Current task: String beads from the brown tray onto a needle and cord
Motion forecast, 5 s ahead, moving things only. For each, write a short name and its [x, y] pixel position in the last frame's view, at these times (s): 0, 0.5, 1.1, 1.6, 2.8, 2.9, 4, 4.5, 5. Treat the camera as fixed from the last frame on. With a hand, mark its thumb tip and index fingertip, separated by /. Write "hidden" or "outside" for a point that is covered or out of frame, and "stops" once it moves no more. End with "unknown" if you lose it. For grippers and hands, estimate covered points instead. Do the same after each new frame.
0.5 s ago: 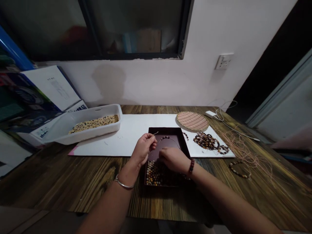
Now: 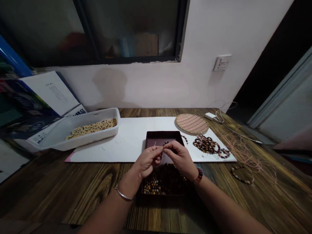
left hand: [165, 148]/[163, 151] [160, 143]/[159, 148] [159, 146]/[158, 146] [160, 146]/[158, 147] [165, 148]/[162, 149] [165, 148]/[163, 150] [161, 144]/[162, 148] [160, 143]/[160, 148] [163, 144]/[162, 149]
right hand: [164, 149]/[163, 151] [170, 147]/[165, 147] [169, 150]/[163, 150] [169, 152]/[163, 152] stops

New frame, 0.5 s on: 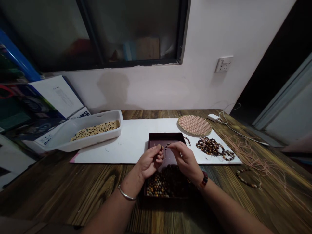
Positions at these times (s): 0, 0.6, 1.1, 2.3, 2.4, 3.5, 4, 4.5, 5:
left hand: [163, 145]/[162, 150] [162, 148]/[160, 147] [162, 148]/[161, 149] [168, 149]/[165, 151] [168, 150]/[165, 151] [163, 145]/[164, 150] [163, 144]/[163, 149] [165, 146]/[165, 151] [165, 146]/[165, 150]
right hand: [173, 148]/[167, 149] [172, 152]/[166, 152] [172, 154]/[166, 153] [172, 155]/[166, 155] [171, 153]/[166, 154] [170, 153]/[165, 155] [170, 154]/[166, 155] [170, 154]/[164, 155] [168, 154]/[167, 159]

